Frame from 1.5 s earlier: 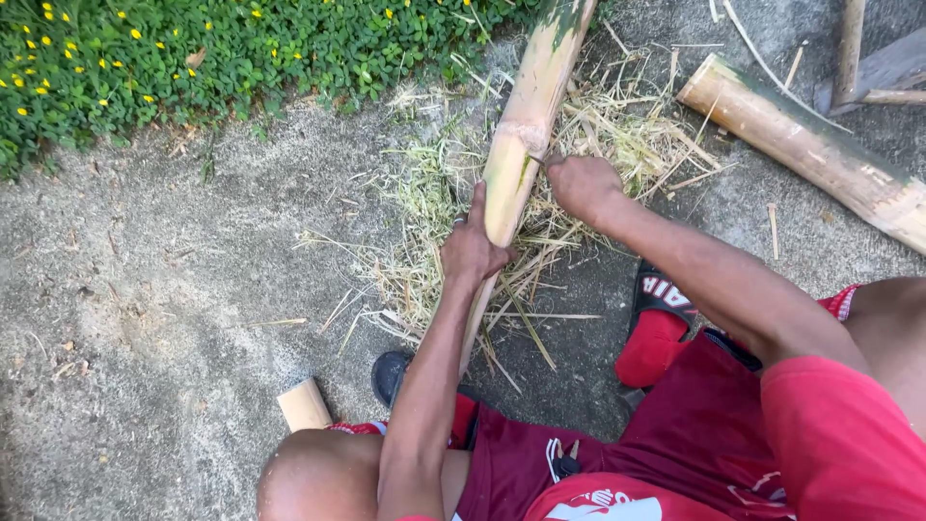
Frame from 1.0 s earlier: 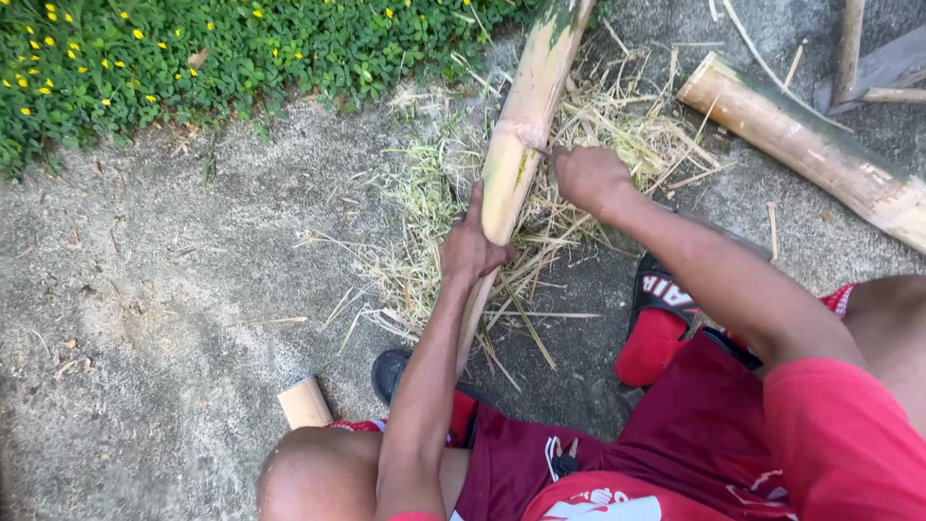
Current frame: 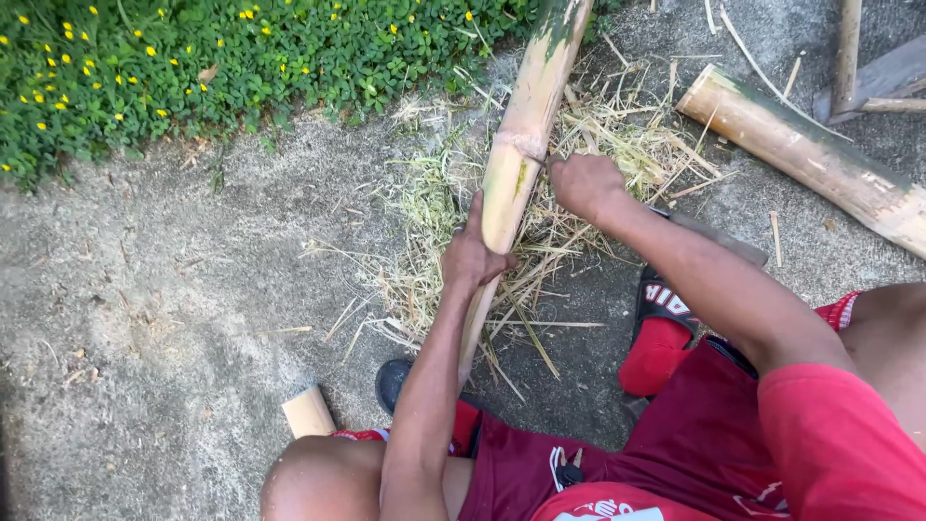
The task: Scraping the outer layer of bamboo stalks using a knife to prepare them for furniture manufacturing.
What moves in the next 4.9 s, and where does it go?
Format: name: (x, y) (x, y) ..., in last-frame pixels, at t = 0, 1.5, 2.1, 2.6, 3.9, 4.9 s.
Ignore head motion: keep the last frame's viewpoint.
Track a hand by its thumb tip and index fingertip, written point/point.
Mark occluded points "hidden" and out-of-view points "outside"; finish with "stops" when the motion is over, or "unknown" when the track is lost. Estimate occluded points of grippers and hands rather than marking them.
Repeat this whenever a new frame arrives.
long knife with wooden handle: (651, 211) (650, 217) (655, 206) (649, 217) (653, 216) (641, 237)
right hand: (563, 172)/(568, 174) (562, 188)/(561, 181) (569, 170)/(571, 173) (565, 176)/(568, 172) (559, 172)/(567, 182) (559, 212)/(548, 201)

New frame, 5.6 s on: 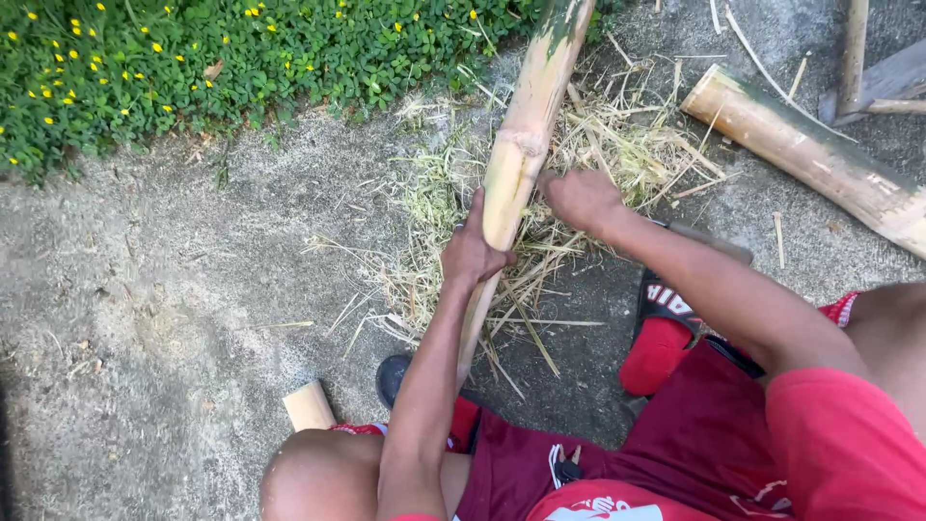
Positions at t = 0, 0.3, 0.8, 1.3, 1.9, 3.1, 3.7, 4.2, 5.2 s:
scraped bamboo stalk: (519, 152) (520, 150) (520, 150) (519, 148) (518, 146) (517, 150) (515, 151) (510, 152) (490, 180)
long knife with wooden handle: (645, 221) (640, 225) (624, 231) (622, 235) (643, 215) (622, 230) (641, 210) (622, 214) (793, 259)
left hand: (513, 264)/(472, 187) (513, 262)/(474, 187) (513, 264)/(474, 188) (512, 261)/(471, 185) (512, 261)/(471, 186) (514, 261)/(472, 186) (511, 262)/(469, 187) (507, 261)/(463, 189) (569, 188)/(549, 202)
right hand: (560, 189)/(557, 184) (558, 196)/(556, 193) (557, 204)/(552, 191) (559, 209)/(547, 195) (560, 186)/(559, 184) (554, 209)/(545, 200) (562, 174)/(555, 172) (553, 187)/(556, 181) (753, 183)/(764, 184)

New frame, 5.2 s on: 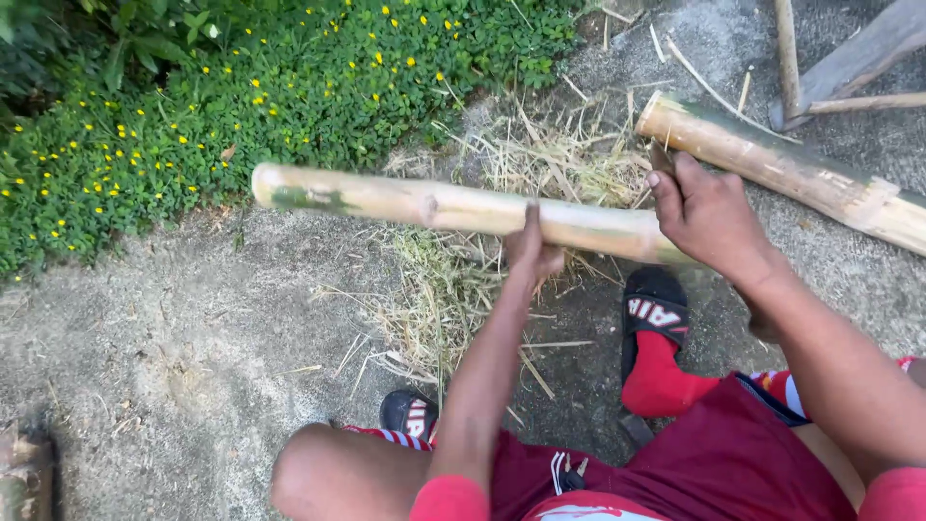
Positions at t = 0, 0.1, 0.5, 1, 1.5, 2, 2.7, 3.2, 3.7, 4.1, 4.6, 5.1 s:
scraped bamboo stalk: (463, 210) (462, 218) (482, 221) (471, 203) (468, 217) stops
long knife with wooden handle: (705, 239) (706, 245) (693, 231) (619, 254) (580, 259) (574, 252) (568, 248) (570, 244) (562, 252) (561, 254) stops
left hand: (531, 208)/(520, 224) (538, 225)/(525, 218) (450, 257)/(452, 198) (482, 250)/(445, 201) (480, 245)/(447, 228) (463, 290)/(426, 236) (476, 290)/(433, 230) stops
right hand: (655, 178)/(669, 178) (660, 182)/(672, 185) (637, 181)/(648, 182) (563, 222)/(569, 214) (525, 238)/(522, 229) (508, 227)/(517, 230) (514, 228)/(512, 228) (516, 222)/(513, 222) (509, 229)/(509, 233) (509, 232)/(506, 233) (512, 239)/(509, 238) (517, 243)/(509, 238)

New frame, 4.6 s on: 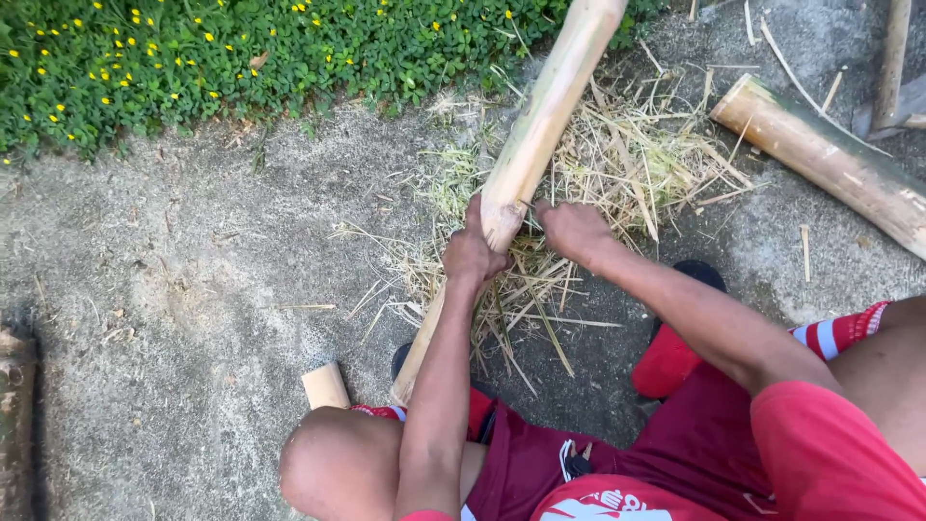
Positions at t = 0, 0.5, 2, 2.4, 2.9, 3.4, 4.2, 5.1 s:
long knife with wooden handle: (608, 247) (610, 249) (629, 249) (613, 242) (610, 242) (604, 253) (604, 252) (613, 242)

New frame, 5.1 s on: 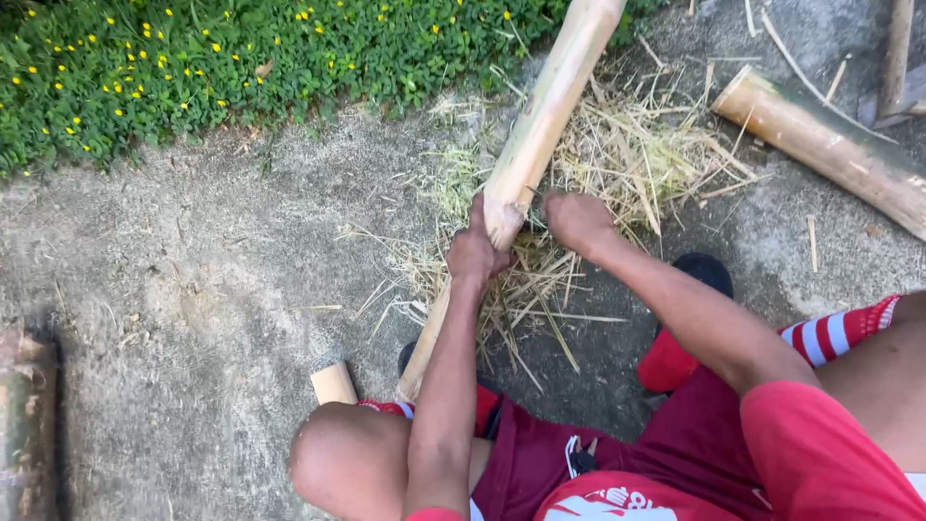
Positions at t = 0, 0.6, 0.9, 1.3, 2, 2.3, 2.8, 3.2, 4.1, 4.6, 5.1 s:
scraped bamboo stalk: (509, 192) (509, 198) (510, 197) (508, 200) (503, 203) (504, 200) (508, 205) (506, 202) (501, 210) (496, 213) (494, 206)
long knife with wooden handle: (613, 240) (628, 253) (625, 257) (612, 262) (631, 360) (567, 226) (561, 174) (555, 166) (661, 108) (618, 166) (653, 165)
left hand: (503, 264)/(473, 196) (503, 265)/(471, 198) (506, 266)/(471, 199) (509, 268)/(472, 198) (505, 264)/(474, 201) (509, 265)/(482, 208) (512, 270)/(486, 215) (509, 270)/(481, 214) (507, 277)/(480, 216) (473, 340)/(514, 348) (397, 323)/(393, 307)
right hand: (562, 209)/(557, 209) (559, 218)/(552, 208) (563, 223)/(554, 222) (540, 226)/(532, 210) (633, 378)/(622, 363) (597, 260)/(603, 244) (574, 197)/(595, 192) (570, 195)/(593, 192) (661, 127)/(665, 139) (618, 174)/(615, 190) (650, 173)/(637, 184)

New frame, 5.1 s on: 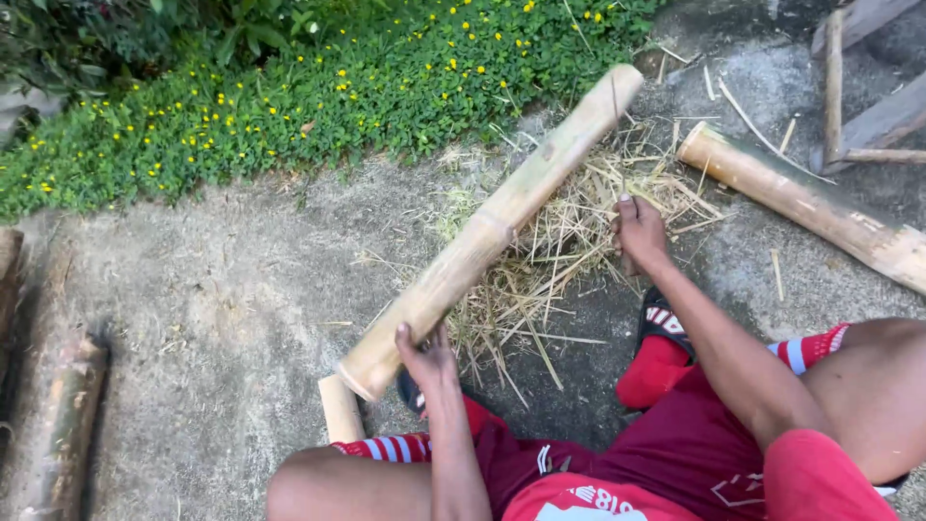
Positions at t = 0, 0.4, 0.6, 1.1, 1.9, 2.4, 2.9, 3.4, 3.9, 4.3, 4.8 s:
scraped bamboo stalk: (489, 233) (471, 213) (454, 228) (380, 295) (191, 196) (201, 205) (293, 253) (306, 266) (316, 269) (311, 276) (309, 287)
long knife with wooden handle: (624, 195) (603, 209) (597, 197) (509, 180) (453, 219) (443, 250) (372, 280) (377, 281) (376, 267) (368, 305) (394, 273)
left hand: (402, 328)/(403, 320) (403, 257)/(336, 247) (427, 274)/(371, 239) (345, 443)/(192, 384) (139, 206)/outside (181, 185)/outside (216, 359)/(88, 415) (230, 364)/(103, 428) (232, 369)/(109, 447) (229, 370)/(102, 443) (227, 386)/(91, 473)
right hand: (620, 202)/(612, 213) (600, 221)/(599, 234) (582, 216)/(579, 219) (492, 234)/(499, 225) (471, 257)/(466, 245) (438, 262)/(428, 243) (419, 306)/(416, 298) (416, 315)/(417, 308) (412, 310)/(413, 303) (421, 321)/(425, 312) (427, 305)/(434, 304)

